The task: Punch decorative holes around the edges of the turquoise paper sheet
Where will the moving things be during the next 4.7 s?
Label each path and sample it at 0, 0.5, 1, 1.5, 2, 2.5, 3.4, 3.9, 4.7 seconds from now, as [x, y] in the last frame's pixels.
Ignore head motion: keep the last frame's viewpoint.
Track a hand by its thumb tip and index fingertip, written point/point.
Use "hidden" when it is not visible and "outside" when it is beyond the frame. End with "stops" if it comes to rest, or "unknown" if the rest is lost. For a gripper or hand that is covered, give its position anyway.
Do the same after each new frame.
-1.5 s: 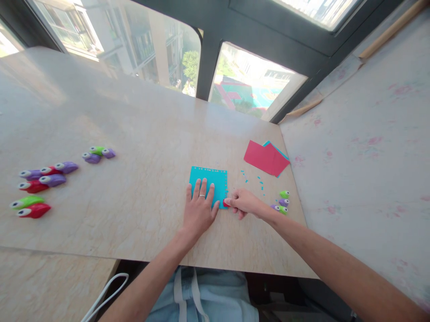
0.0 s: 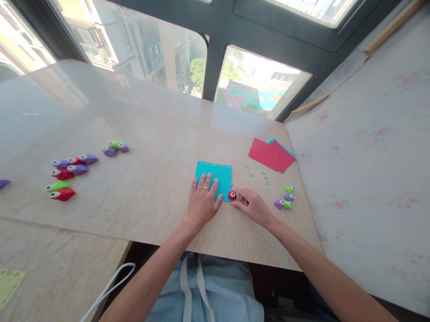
turquoise paper sheet: [214, 181] [213, 181] [212, 181] [213, 185] [214, 184] [212, 184] [207, 185] stops
red craft punch: [233, 196] [234, 196] [232, 196] [232, 196] [231, 197] [231, 195] [232, 198] [245, 200] [280, 211]
right hand: [232, 202]/[231, 192] [233, 199]/[232, 196] [231, 200]/[231, 197] [231, 194]/[228, 197] [230, 194]/[226, 196] [230, 195]/[226, 193] [234, 203]/[230, 196] [247, 204]/[244, 197] [281, 213]/[283, 210]

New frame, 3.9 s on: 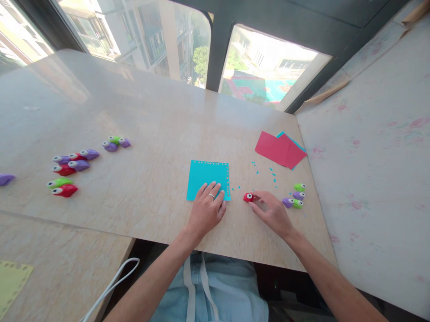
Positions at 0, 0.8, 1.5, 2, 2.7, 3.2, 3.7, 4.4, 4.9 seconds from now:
turquoise paper sheet: [209, 181] [208, 180] [208, 179] [209, 179] [206, 183] [205, 188] [203, 190] stops
red craft punch: [250, 198] [287, 210] stops
left hand: [224, 201]/[226, 193] [220, 197]/[223, 193] [220, 195]/[222, 193] [222, 197]/[224, 196] [220, 190]/[237, 188] [227, 189]/[229, 192] [226, 186]/[227, 190] [224, 188]/[228, 192] [227, 189]/[229, 191]
right hand: [252, 202]/[250, 195] [289, 213]/[291, 208] [232, 197]/[231, 191] [229, 194]/[226, 190] [229, 198]/[225, 196] [232, 194]/[229, 192] [231, 194]/[228, 192] [229, 194]/[227, 194] [242, 196]/[240, 196]

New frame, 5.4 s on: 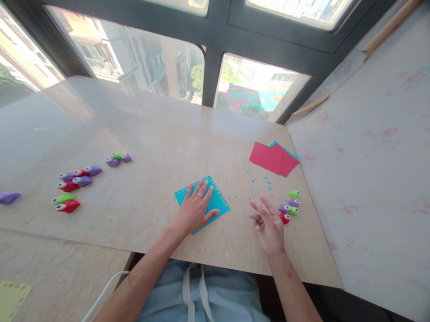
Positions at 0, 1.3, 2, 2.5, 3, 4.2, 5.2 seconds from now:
red craft punch: [69, 207] [69, 207] [67, 211] [72, 208] [76, 206] stops
left hand: [218, 211]/[213, 188] [137, 196]/[138, 185] [75, 212]/[63, 206] [77, 211]/[68, 206] [81, 209]/[72, 204] [51, 208]/[51, 201] [79, 183]/[76, 181]
right hand: [258, 206]/[259, 199] [241, 218]/[242, 214] unknown

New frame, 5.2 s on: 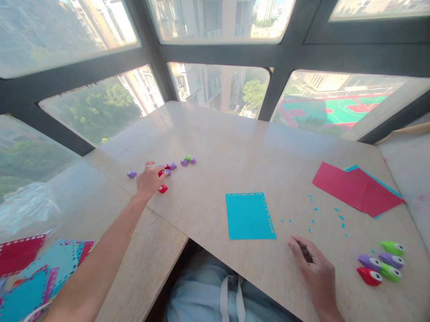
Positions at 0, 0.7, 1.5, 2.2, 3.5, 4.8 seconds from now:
turquoise paper sheet: [249, 216] [249, 216] [249, 216] [249, 216] [249, 216] [247, 207]
purple craft punch: [167, 172] [170, 176] [256, 218] [282, 247] [287, 248] [285, 234]
left hand: [166, 172]/[164, 170] [171, 175]/[168, 175] [258, 222]/[256, 214] [282, 253]/[282, 243] [285, 254]/[286, 233] [250, 225]/[263, 216]
right hand: [292, 242]/[292, 240] [293, 242]/[291, 240] [298, 245]/[292, 240] [288, 249]/[277, 237] [294, 254]/[286, 244] [287, 238]/[280, 232]

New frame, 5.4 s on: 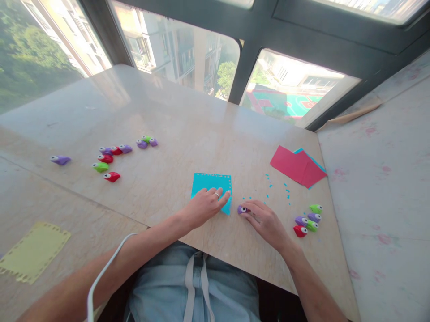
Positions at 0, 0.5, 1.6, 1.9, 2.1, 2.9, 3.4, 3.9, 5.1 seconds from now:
left hand: [213, 202]/[229, 194] [219, 210]/[225, 206] [219, 212]/[226, 208] [219, 213]/[226, 208] [219, 213]/[227, 208] [221, 211]/[228, 206] stops
right hand: [245, 213]/[239, 208] [243, 214]/[239, 209] [240, 213]/[238, 208] [241, 214]/[237, 208] [241, 213]/[238, 207] [241, 212]/[237, 206] [241, 211]/[237, 205] [239, 204]/[245, 205] [230, 210]/[243, 209]

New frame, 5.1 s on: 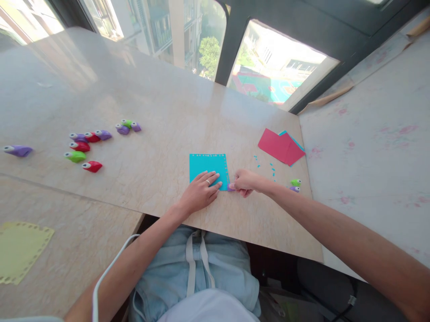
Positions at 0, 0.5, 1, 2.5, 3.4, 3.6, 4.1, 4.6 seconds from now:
purple craft punch: [232, 188] [233, 187] [233, 188] [251, 187] [273, 206] [278, 203] [283, 197] [283, 197]
left hand: [218, 191]/[221, 185] [217, 191]/[222, 185] [217, 191]/[222, 185] [214, 189]/[217, 183] [213, 187]/[217, 182] [212, 187]/[217, 182] [212, 187]/[217, 183] [210, 174]/[213, 159]
right hand: [223, 190]/[235, 188] [222, 191]/[234, 187] [230, 187]/[240, 187] [251, 190]/[246, 188] [269, 208]/[271, 208] [274, 205]/[276, 205] [281, 197]/[285, 195] [258, 202]/[257, 199]

